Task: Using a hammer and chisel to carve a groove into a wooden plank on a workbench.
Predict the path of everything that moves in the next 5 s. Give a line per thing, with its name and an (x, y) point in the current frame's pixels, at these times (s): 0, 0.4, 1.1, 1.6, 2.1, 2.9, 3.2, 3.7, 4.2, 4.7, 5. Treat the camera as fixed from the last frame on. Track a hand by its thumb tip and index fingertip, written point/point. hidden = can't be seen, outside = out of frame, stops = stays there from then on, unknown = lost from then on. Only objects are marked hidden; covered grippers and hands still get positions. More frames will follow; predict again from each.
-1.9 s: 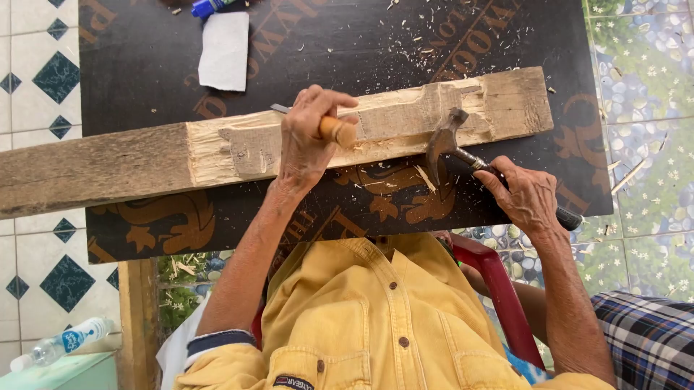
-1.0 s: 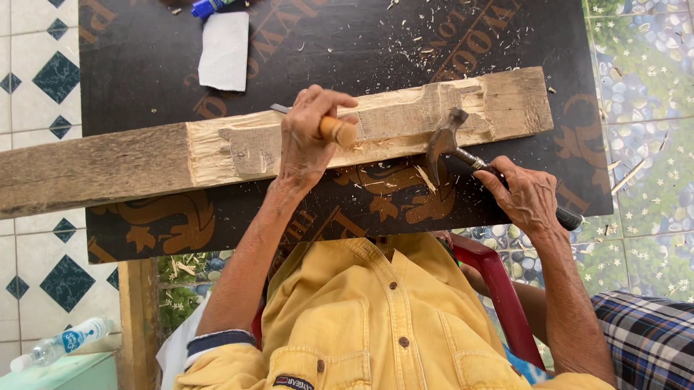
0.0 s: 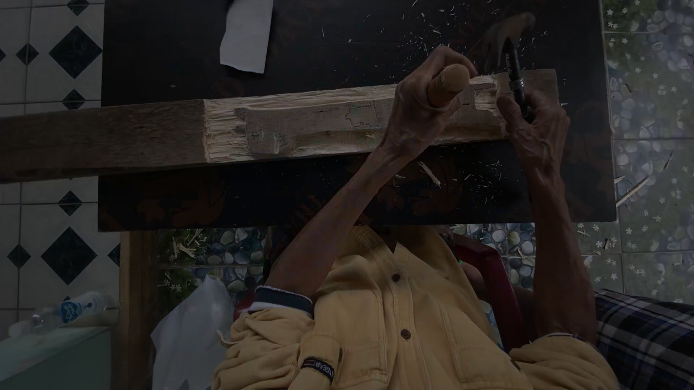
wood-handled chisel: (437, 93) (426, 86) (367, 98) (376, 101) (391, 58) (390, 103) (419, 107) (426, 95) (422, 86) (410, 75) (401, 65)
claw hammer with black grip: (518, 89) (492, 83) (491, 85) (491, 81) (491, 84) (489, 81) (514, 72) (550, 98) (519, 65) (491, 74) (489, 73)
left hand: (464, 94)/(460, 79) (458, 79)/(466, 73) (404, 73)/(409, 67) (413, 75)/(417, 68) (421, 40)/(429, 33) (422, 75)/(429, 70) (451, 87)/(457, 83) (455, 86)/(451, 98) (453, 75)/(459, 69) (446, 55)/(453, 51) (432, 44)/(443, 38)
right hand: (491, 121)/(502, 131) (473, 111)/(499, 105) (471, 112)/(498, 110) (470, 110)/(499, 109) (470, 110)/(498, 107) (469, 108)/(497, 106) (517, 84)/(507, 102) (564, 125)/(563, 126) (494, 86)/(515, 95) (479, 100)/(499, 96) (475, 99)/(496, 96)

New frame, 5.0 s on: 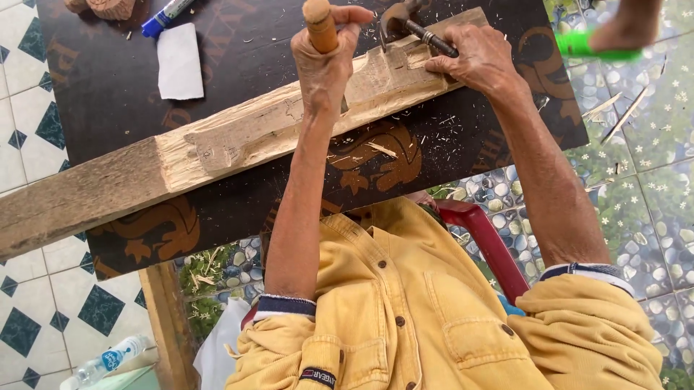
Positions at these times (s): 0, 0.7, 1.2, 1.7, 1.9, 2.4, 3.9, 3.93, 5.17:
wood-handled chisel: (327, 52) (310, 88) (330, 103) (331, 93) (330, 97) (349, 112) (342, 64) (341, 66) (328, 45)
claw hammer with black grip: (430, 39) (432, 43) (433, 41) (432, 43) (433, 42) (431, 42) (441, 25) (438, 29) (419, 47)
left hand: (351, 25)/(358, 16) (333, 64)/(330, 48) (364, 81)/(365, 70) (368, 62)/(371, 56) (366, 68)/(372, 62) (380, 89)/(387, 81) (372, 51)/(378, 46) (371, 51)/(378, 46) (358, 18)/(365, 15)
right hand: (424, 68)/(444, 60) (424, 67)/(447, 63) (426, 66)/(449, 62) (428, 66)/(446, 64) (426, 65)/(448, 64) (424, 66)/(446, 62) (429, 51)/(448, 53) (423, 53)/(445, 50) (411, 74)/(430, 61)

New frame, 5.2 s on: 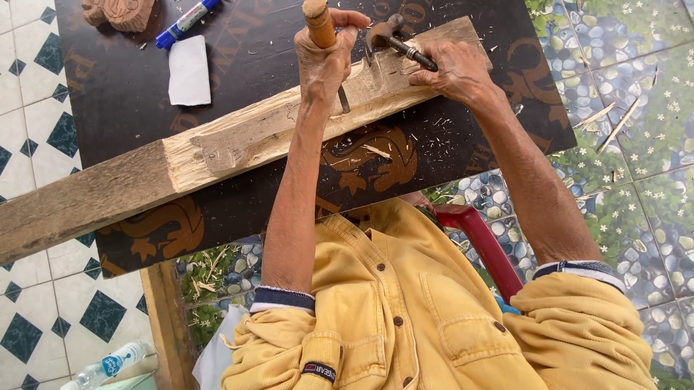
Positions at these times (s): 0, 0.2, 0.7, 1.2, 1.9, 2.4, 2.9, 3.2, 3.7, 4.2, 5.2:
wood-handled chisel: (327, 50) (303, 40) (318, 84) (331, 83) (363, 64) (352, 60) (346, 57) (342, 50) (302, 46) (312, 80) (353, 69)
claw hammer with black grip: (414, 55) (417, 53) (415, 56) (440, 21) outside (447, 28) (424, 53) (423, 52) (424, 53) (424, 54) (441, 46)
left hand: (356, 25)/(361, 22) (332, 22)/(336, 10) (346, 58)/(347, 49) (358, 56)/(363, 51) (387, 62)/(392, 46) (379, 48)/(383, 40) (374, 38)/(379, 34) (369, 29)/(374, 25) (327, 27)/(330, 13) (339, 56)/(338, 45) (381, 59)/(384, 57)
right hand: (407, 80)/(425, 68) (408, 79)/(425, 71) (408, 81)/(427, 70) (439, 30)/(439, 50) (515, 16)/(502, 28) (445, 43)/(446, 55) (421, 83)/(439, 71) (419, 83)/(439, 73) (419, 85)/(437, 73) (420, 85)/(439, 73) (449, 59)/(452, 61)

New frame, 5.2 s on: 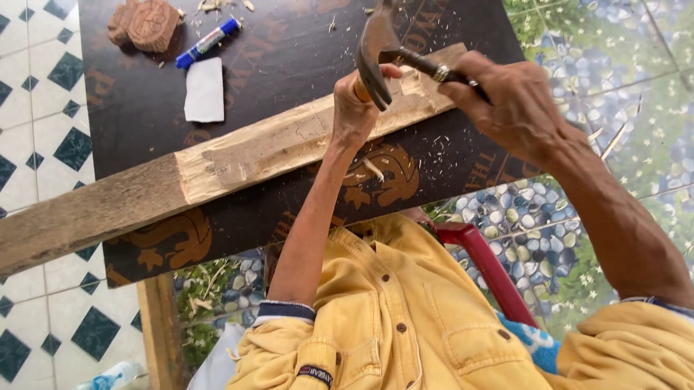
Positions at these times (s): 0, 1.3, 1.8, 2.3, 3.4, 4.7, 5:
wood-handled chisel: (361, 92) (350, 74) (346, 69) (347, 65) (311, 97) (329, 68) (318, 66)
claw hammer with black grip: (444, 74) (419, 72) stops
left hand: (387, 84)/(390, 82) (377, 58)/(379, 52) (369, 54)/(369, 66) (370, 48)/(378, 47) (335, 74)/(335, 66) (350, 53)/(351, 61) (341, 43)/(338, 43)
right hand: (451, 85)/(454, 87) (410, 99)/(433, 88) (409, 97)/(432, 87) (410, 97)/(432, 88) (409, 100)/(432, 91) stops

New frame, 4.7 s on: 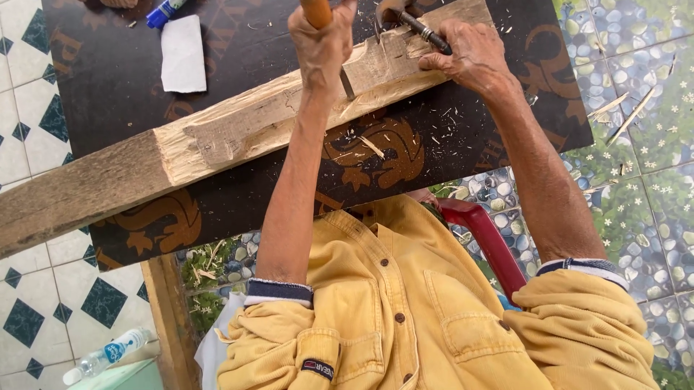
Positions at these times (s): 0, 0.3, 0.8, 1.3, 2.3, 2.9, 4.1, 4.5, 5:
wood-handled chisel: (323, 29) (310, 27) (348, 65) (365, 63) (362, 44) (355, 36) (345, 18) (340, 12) (294, 50)
claw hammer with black grip: (428, 35) (428, 38) (428, 36) outside (460, 20) (432, 27) stops
left hand: (348, 10)/(348, 20) outside (379, 39)/(384, 34) (395, 45)/(400, 41) (391, 33)/(394, 24) (386, 13)/(391, 8) outside/(372, 12) outside (305, 19)/(309, 5)
right hand: (417, 65)/(446, 56) (414, 67)/(443, 59) (414, 66)/(443, 57) outside/(502, 5) (465, 32)/(460, 49) (423, 55)/(448, 40) (421, 52)/(441, 36) (420, 53)/(442, 37) (422, 59)/(445, 46)

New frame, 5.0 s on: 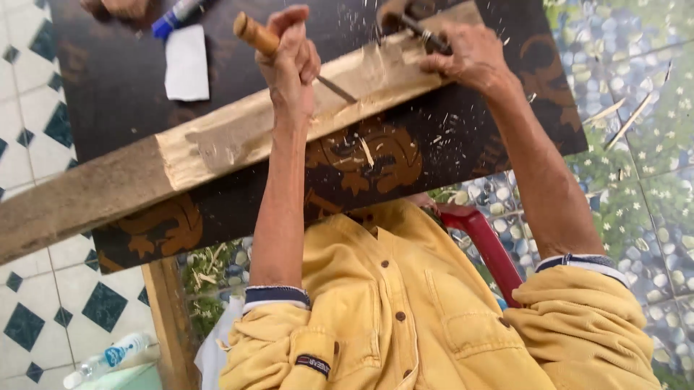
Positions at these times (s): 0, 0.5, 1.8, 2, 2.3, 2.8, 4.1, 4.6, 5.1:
wood-handled chisel: (291, 60) (323, 66) (338, 69) (342, 62) (351, 61) (351, 63) (311, 71) (329, 45) (328, 60)
claw hammer with black grip: (427, 37) (428, 36) (453, 21) outside (437, 55) (434, 52) (432, 34) stops
left hand: (302, 30)/(305, 17) (349, 40)/(350, 30) (366, 45)/(371, 39) (371, 40)/(374, 33) (378, 38)/(379, 43) (377, 41)/(380, 52) (340, 42)/(338, 31) (350, 27)/(345, 37) (353, 34)/(354, 24)
right hand: (418, 68)/(440, 55) (415, 65)/(440, 52) (455, 31)/(455, 47) outside/(517, 3) (462, 53)/(463, 55) (438, 73)/(448, 80) (424, 59)/(441, 51) stops

